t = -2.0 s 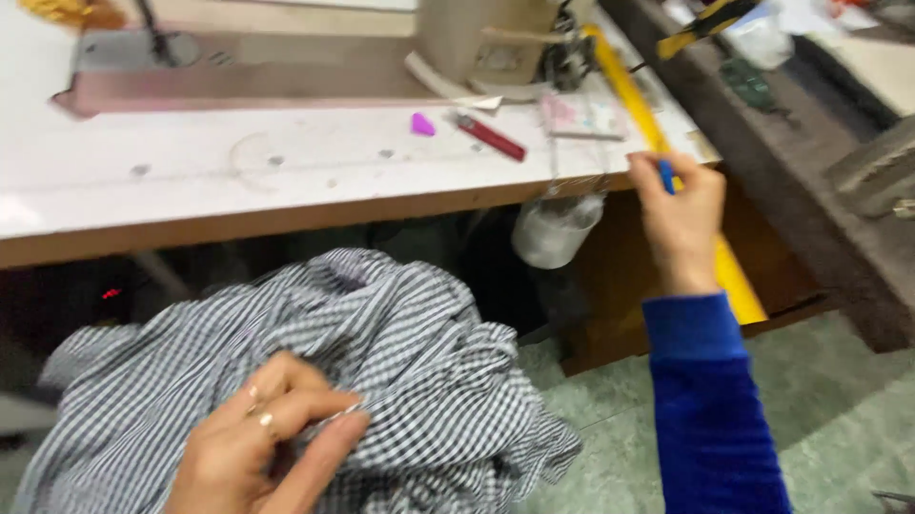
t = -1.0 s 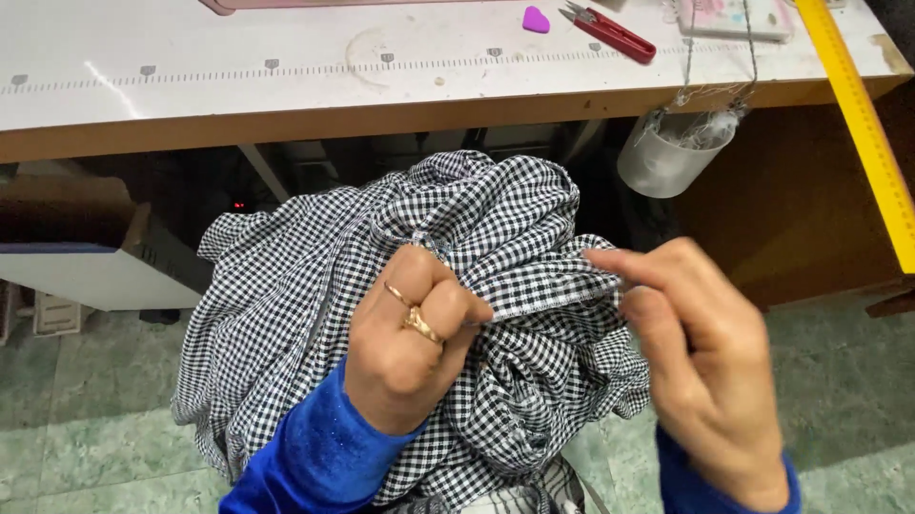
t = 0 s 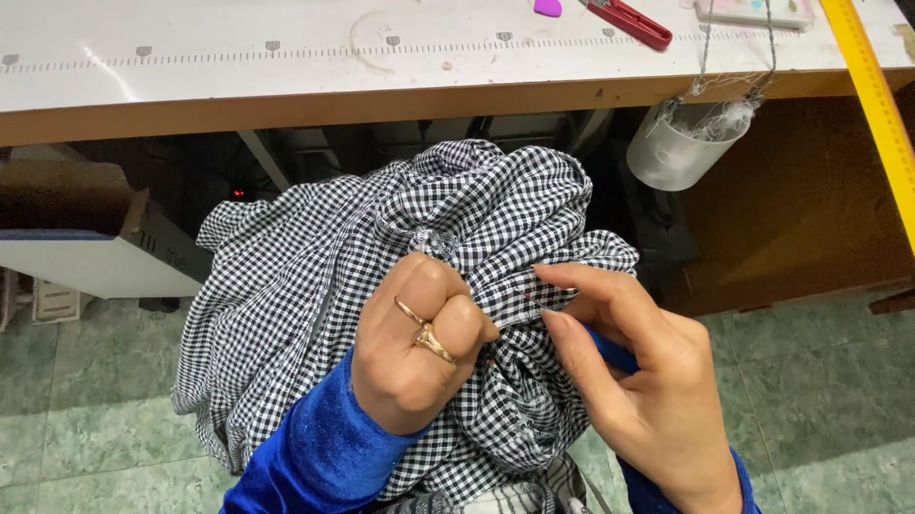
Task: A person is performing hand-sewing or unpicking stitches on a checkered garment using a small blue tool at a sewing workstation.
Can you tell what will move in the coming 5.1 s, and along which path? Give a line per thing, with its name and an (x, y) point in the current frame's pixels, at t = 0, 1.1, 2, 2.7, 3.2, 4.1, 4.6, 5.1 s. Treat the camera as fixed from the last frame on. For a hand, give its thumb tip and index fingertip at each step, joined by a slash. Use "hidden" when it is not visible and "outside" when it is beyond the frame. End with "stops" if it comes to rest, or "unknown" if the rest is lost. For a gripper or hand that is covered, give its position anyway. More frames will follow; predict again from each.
black-and-white checkered garment: (415, 307) (417, 308) (428, 305) (435, 307) (432, 311) (422, 309) stops
blue seam ripper: (608, 348) (724, 256) (668, 278) (663, 306) (686, 275) (639, 355) (633, 353) (599, 315)
left hand: (482, 282)/(456, 340) (484, 287)/(441, 337) (463, 282)/(448, 323) (442, 284)/(461, 247) (532, 281)/(522, 333) (509, 267)/(523, 290) stops
right hand: (551, 321)/(544, 274) (672, 229)/(686, 245) (606, 281)/(622, 277) (584, 310)/(597, 260) (622, 262)/(621, 270) (577, 321)/(560, 285) (570, 323)/(556, 283) (545, 304)/(559, 297)

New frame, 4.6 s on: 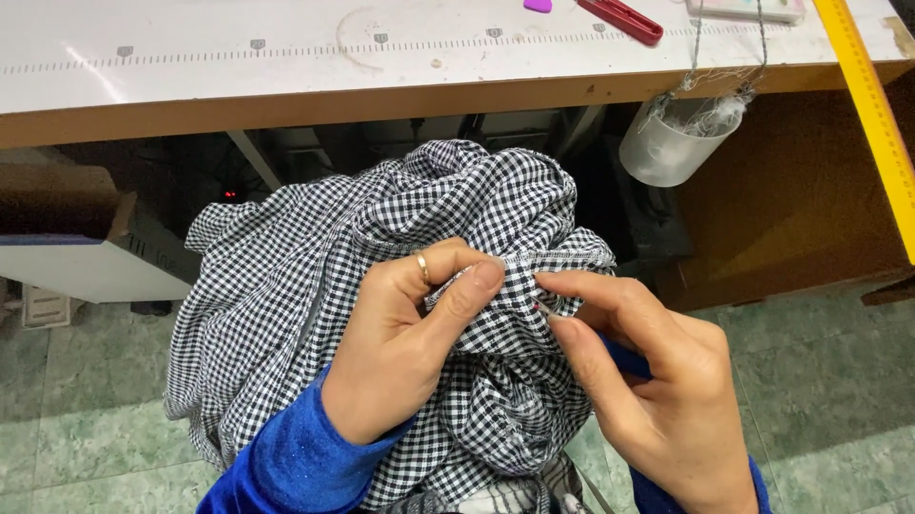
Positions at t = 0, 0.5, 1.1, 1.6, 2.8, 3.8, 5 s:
blue seam ripper: (623, 356) (588, 317) (629, 311) (616, 306) (611, 285) (624, 343) (626, 339)
left hand: (495, 269)/(511, 296) (501, 273)/(515, 297) (490, 271)/(504, 299) (485, 279)/(498, 295) (461, 304)/(458, 304) (470, 286)/(459, 324) (482, 288)/(452, 328)
right hand: (560, 325)/(545, 285) (534, 306)/(548, 299) (534, 342)/(556, 272) (565, 294)/(580, 300) (566, 276)/(568, 280) (553, 308)/(527, 272) (562, 296)/(541, 270)

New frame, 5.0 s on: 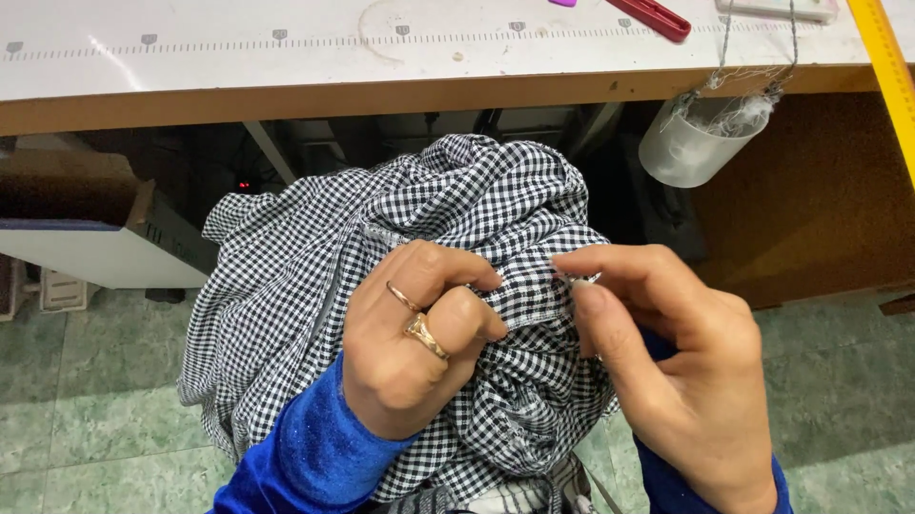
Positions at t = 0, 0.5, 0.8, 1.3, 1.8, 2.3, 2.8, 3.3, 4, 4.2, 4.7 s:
black-and-white checkered garment: (417, 310) (418, 310) (423, 308) (427, 308) (425, 307) (450, 317) (454, 338) (407, 356) (429, 333) (432, 344) (430, 345)
blue seam ripper: (650, 340) (644, 284) (715, 285) (665, 295) (608, 250) (694, 278) (617, 309) (552, 273) (650, 221) (733, 260) (641, 235)
left hand: (505, 283)/(474, 323) (484, 287)/(468, 324) (481, 283)/(462, 324) (455, 296)/(470, 321) (457, 293)/(453, 328) (447, 294)/(470, 264) (344, 269)/(353, 259) (104, 365)/(139, 325) (275, 267)/(282, 255) (283, 278)/(287, 266) (295, 296)/(300, 287)
right hand: (586, 294)/(564, 267) (591, 275)/(599, 267) (608, 302)/(639, 239) (571, 296)/(570, 274) (613, 258)/(590, 242) (612, 257)/(614, 271) (538, 302)/(544, 280) (478, 268)/(476, 228) (583, 231)/(591, 211) (632, 231)/(627, 238) (559, 232)/(553, 225)

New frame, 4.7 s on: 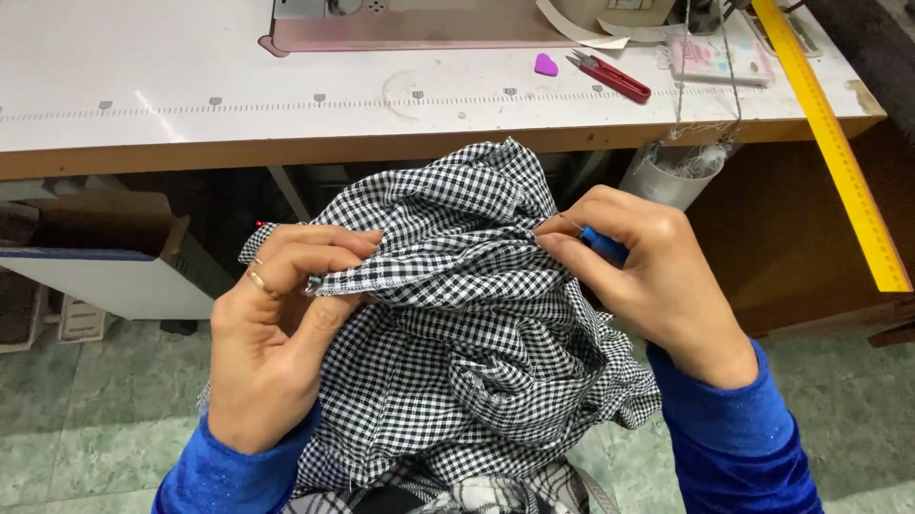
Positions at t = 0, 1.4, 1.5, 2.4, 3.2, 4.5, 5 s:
black-and-white checkered garment: (446, 321) (423, 319) (422, 320) (413, 325) (405, 324) (413, 322) (418, 321)
blue seam ripper: (600, 243) (637, 255) (639, 267) (601, 353) (573, 327) (587, 318) (545, 307)
left hand: (353, 279)/(358, 272) (417, 297)/(419, 320) (422, 296)/(416, 308) (454, 300)/(454, 334) (456, 301)/(449, 340) (462, 312)/(468, 324) (453, 308)/(449, 335)
right hand: (541, 241)/(537, 237) (571, 276)/(575, 267) (570, 283)/(578, 284) (534, 333)/(519, 318) (513, 308)/(525, 301) (507, 331)/(511, 326) (535, 311)/(523, 312)

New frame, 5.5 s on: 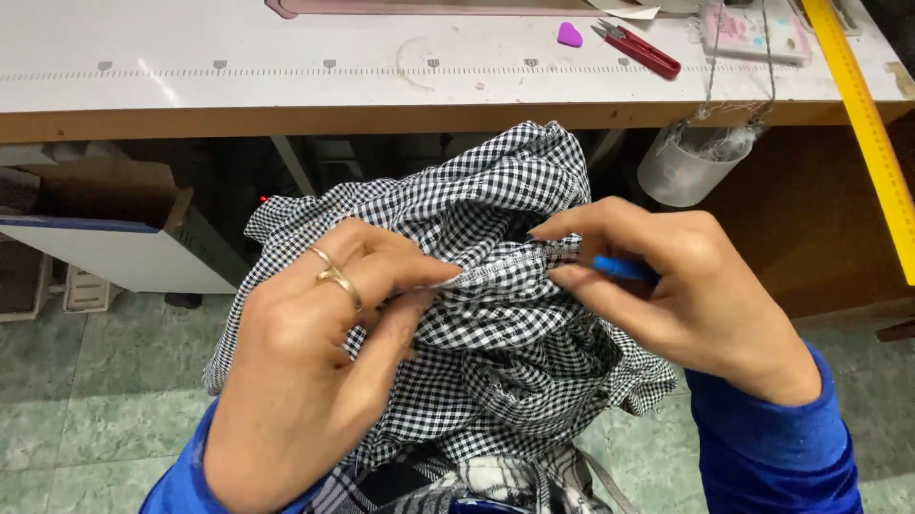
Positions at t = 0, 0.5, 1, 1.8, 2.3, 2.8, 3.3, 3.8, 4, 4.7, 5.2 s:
black-and-white checkered garment: (440, 297) (440, 298) (433, 298) (430, 297) (430, 297) (429, 296) (431, 298) (434, 297) (437, 296) (465, 296) (482, 297)
blue seam ripper: (619, 267) (645, 315) (630, 282) (552, 309) (575, 298) (601, 309) (713, 258) (609, 295) (620, 299) (716, 223) (644, 280)
left hand: (424, 289)/(454, 271) (467, 293)/(476, 302) (481, 290)/(471, 320) (492, 282)/(463, 325) (491, 313)/(468, 342) (491, 289)/(447, 340) (460, 286)/(451, 324) (469, 287)/(459, 325) (466, 287)/(457, 325) (348, 312)/(355, 306) (387, 296)/(422, 245)
right hand: (554, 282)/(540, 238) (584, 309)/(590, 317) (563, 277)/(540, 253) (526, 297)/(522, 301) (533, 297)/(538, 293) (535, 294)/(551, 299) (657, 227)/(676, 240) (530, 323)/(521, 257) (538, 311)/(547, 302) (671, 211)/(681, 229) (579, 293)/(585, 253)

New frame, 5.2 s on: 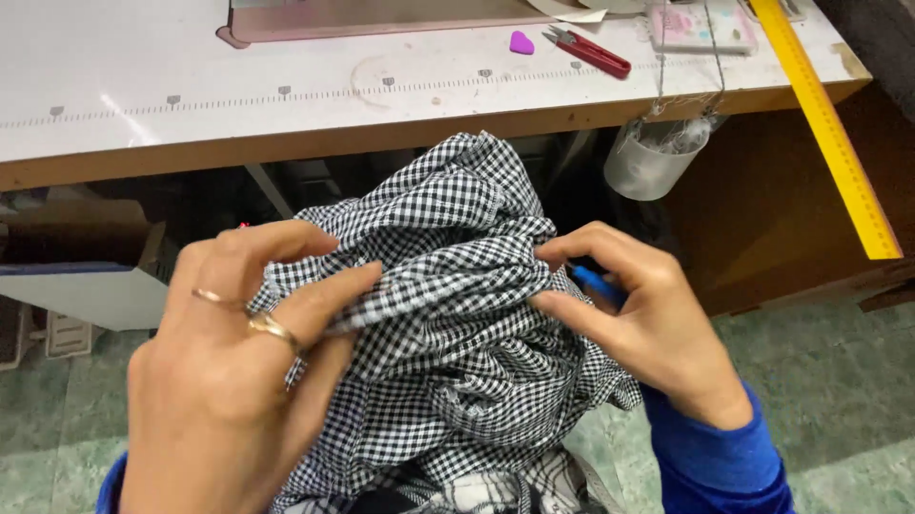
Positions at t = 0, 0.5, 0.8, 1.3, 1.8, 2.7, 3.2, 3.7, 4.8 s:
black-and-white checkered garment: (436, 314) (437, 298) (433, 279) (447, 225) (367, 301) (347, 327) (336, 328) stops
blue seam ripper: (596, 283) (590, 274) (578, 239) (522, 298) (485, 257) (506, 231) (460, 317) (460, 252) (467, 222)
left hand: (338, 323)/(367, 270) (482, 273)/(458, 290) (472, 262)/(459, 279) (429, 27)/(436, 29) (313, 279)/(336, 283) (325, 259)/(329, 264) (318, 251)/(320, 259) (317, 277)/(323, 279) (408, 297)/(379, 255)
right hand: (536, 301)/(538, 261) (544, 285)/(541, 270) (541, 254)/(534, 242) (475, 321)/(492, 298) (439, 261)/(445, 226) (441, 254)/(444, 213) (413, 337)/(436, 337) (427, 236)/(425, 211) (409, 223)/(416, 254)

